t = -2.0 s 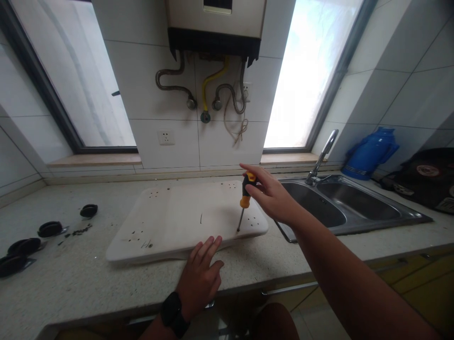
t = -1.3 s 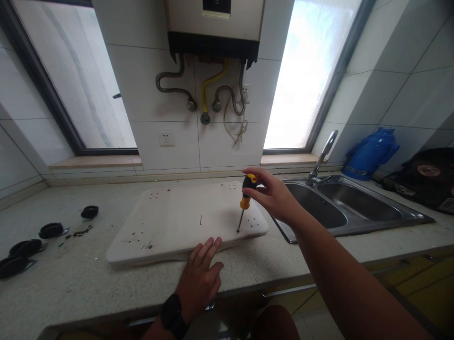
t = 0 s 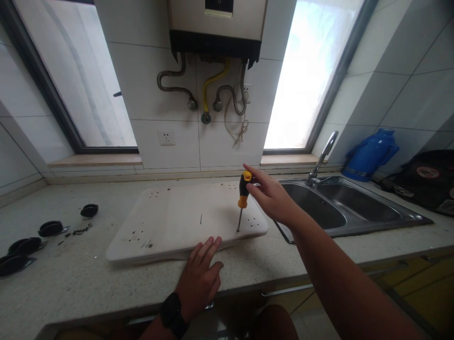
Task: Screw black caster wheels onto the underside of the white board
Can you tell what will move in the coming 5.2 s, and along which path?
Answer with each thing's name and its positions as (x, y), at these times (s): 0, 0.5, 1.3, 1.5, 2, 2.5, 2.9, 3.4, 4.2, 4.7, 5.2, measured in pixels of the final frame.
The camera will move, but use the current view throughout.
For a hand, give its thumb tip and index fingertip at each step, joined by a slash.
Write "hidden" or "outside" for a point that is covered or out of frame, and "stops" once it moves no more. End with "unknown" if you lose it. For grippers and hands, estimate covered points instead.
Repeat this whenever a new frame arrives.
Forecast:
yellow and black screwdriver: (243, 199) (246, 201) (247, 203) (250, 201) (248, 203) (248, 203) (250, 203) (248, 203) (250, 207) (255, 209) (256, 208)
left hand: (218, 272)/(221, 269) (218, 272)/(221, 269) (219, 272)/(224, 268) (218, 269)/(223, 263) (218, 244)/(221, 226) (215, 244)/(221, 222) (214, 244)/(221, 223) (216, 246)/(221, 222) (220, 246)/(225, 224) stops
right hand: (246, 185)/(242, 167) (245, 186)/(244, 166) (243, 189)/(245, 175) (249, 187)/(253, 172) (254, 195)/(252, 171) (251, 193)/(250, 172) (255, 196)/(253, 172) (251, 194)/(249, 174) (253, 199)/(245, 177) (255, 197)/(256, 174) (253, 193)/(259, 179)

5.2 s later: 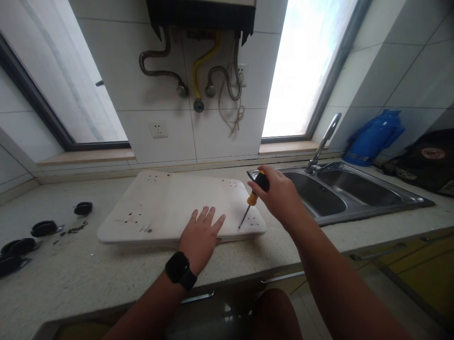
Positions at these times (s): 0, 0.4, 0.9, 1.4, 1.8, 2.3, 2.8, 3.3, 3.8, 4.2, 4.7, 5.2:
yellow and black screwdriver: (253, 198) (253, 198) (254, 198) (257, 200) (252, 199) (256, 199) (257, 199) (290, 197) (275, 219) stops
left hand: (218, 236)/(225, 216) (219, 236)/(225, 216) (219, 237)/(225, 216) (219, 237)/(225, 216) (219, 236)/(224, 216) (219, 237)/(225, 216) (219, 237)/(225, 216) (220, 238)/(225, 216) (218, 237)/(224, 216) (217, 237)/(222, 215) (214, 239)/(217, 214) (203, 243)/(209, 217)
right hand: (249, 182)/(255, 167) (256, 188)/(253, 166) (261, 188)/(258, 167) (264, 189)/(262, 171) (252, 188)/(256, 171) (265, 186)/(263, 169) (260, 184)/(267, 171) (304, 193)/(322, 194) (278, 226)/(287, 228) (275, 228)/(277, 225) (274, 228)/(279, 223) (274, 226)/(280, 221)

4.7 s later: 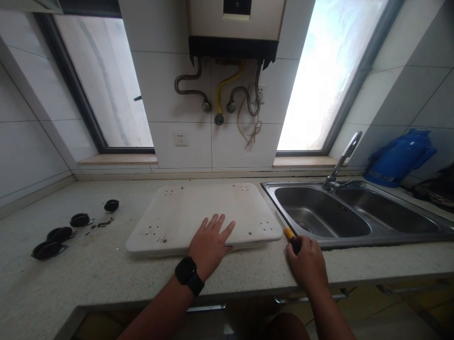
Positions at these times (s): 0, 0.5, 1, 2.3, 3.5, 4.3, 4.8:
white board: (206, 216) (206, 214) (199, 220) (206, 226) (205, 216) stops
black caster wheel: (48, 250) (48, 250) (48, 250) (48, 250) (48, 250) (47, 249) (72, 246)
left hand: (231, 247)/(235, 223) (221, 250)/(228, 225) (184, 260)/(198, 236) (166, 234)/(173, 225) (163, 222)/(174, 219) (54, 242)/(34, 238) (83, 244)/(79, 234)
right hand: (291, 244)/(296, 239) (291, 242)/(298, 237) (265, 203)/(267, 197) (257, 243)/(260, 237) (259, 226)/(260, 230) (255, 229)/(257, 228) (254, 229)/(256, 229)

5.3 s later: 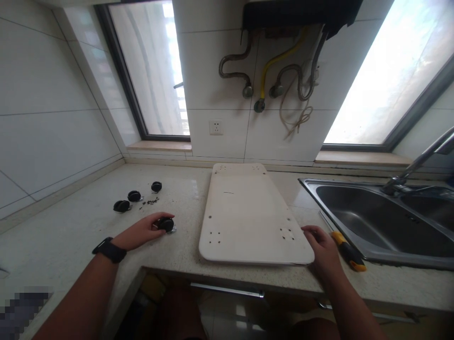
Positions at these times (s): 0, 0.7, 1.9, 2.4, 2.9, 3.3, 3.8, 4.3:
black caster wheel: (166, 225) (211, 233) (218, 229) (218, 229) (218, 229) (218, 229) (231, 236) (230, 236)
left hand: (167, 231)/(174, 217) (200, 237)/(219, 230) (211, 238)/(213, 209) (215, 223)/(205, 205) (226, 235)/(212, 212) (227, 236)/(213, 213) (229, 241)/(212, 214) (225, 241)/(211, 215)
right hand: (303, 232)/(302, 231) (301, 232)/(299, 232) (295, 238)/(295, 233) (295, 240)/(295, 233) unknown

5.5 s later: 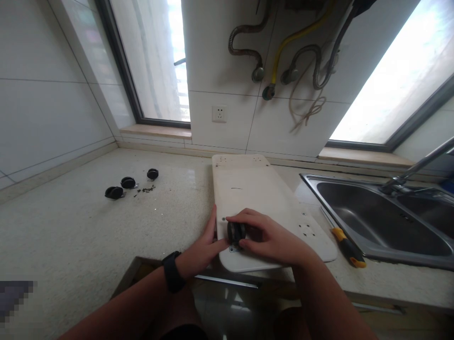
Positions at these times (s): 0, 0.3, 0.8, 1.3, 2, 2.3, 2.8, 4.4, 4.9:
yellow and black screwdriver: (340, 238) (340, 238) (340, 238) (340, 238) (340, 238) (340, 238) (341, 237) (318, 232) (312, 228)
black caster wheel: (236, 233) (236, 234) (236, 233) (225, 221) stops
left hand: (230, 238)/(213, 207) (230, 238)/(213, 206) (229, 236)/(213, 206) (227, 234)/(213, 206) (232, 241)/(214, 206) (232, 240)/(214, 206) (226, 232)/(213, 207) (135, 196)/(133, 193) (137, 195)/(137, 196)
right hand: (241, 245)/(225, 221) (241, 245)/(225, 221) (241, 243)/(225, 219) (251, 237)/(239, 208) (339, 238)/(339, 233) (332, 239)/(330, 235) (353, 245)/(356, 240) (333, 251)/(333, 236) (329, 246)/(329, 232)

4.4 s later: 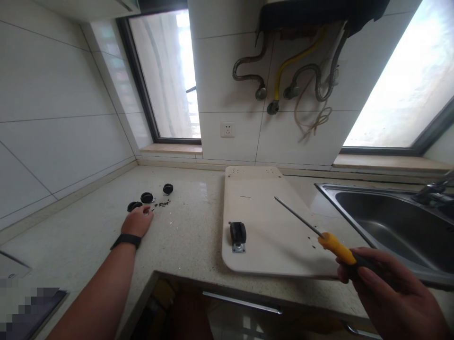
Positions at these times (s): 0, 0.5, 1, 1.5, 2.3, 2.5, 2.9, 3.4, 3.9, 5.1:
yellow and black screwdriver: (335, 246) (322, 240) (318, 253) (301, 280) (303, 298) (305, 310) outside (300, 323) (322, 256) (250, 223)
small screw: hidden (154, 208) (198, 204) (227, 233) (232, 244) (231, 248) (231, 258) (225, 247) (244, 237) (236, 249)
left hand: (152, 211)/(151, 208) (154, 210)/(153, 211) (195, 204)/(198, 202) (226, 234)/(225, 239) (231, 241)/(232, 244) (230, 245)/(230, 245) (230, 257)/(229, 252) (227, 245)/(225, 243) (219, 239)/(223, 232) (236, 277)/(233, 243)
right hand: (355, 268)/(354, 251) (349, 262)/(348, 247) (339, 272)/(336, 257) (323, 299)/(320, 279) (324, 314)/(325, 294) (323, 329)/(327, 304) outside/(325, 321) (331, 323)/(334, 304) (357, 239)/(371, 225) (282, 207)/(284, 183)

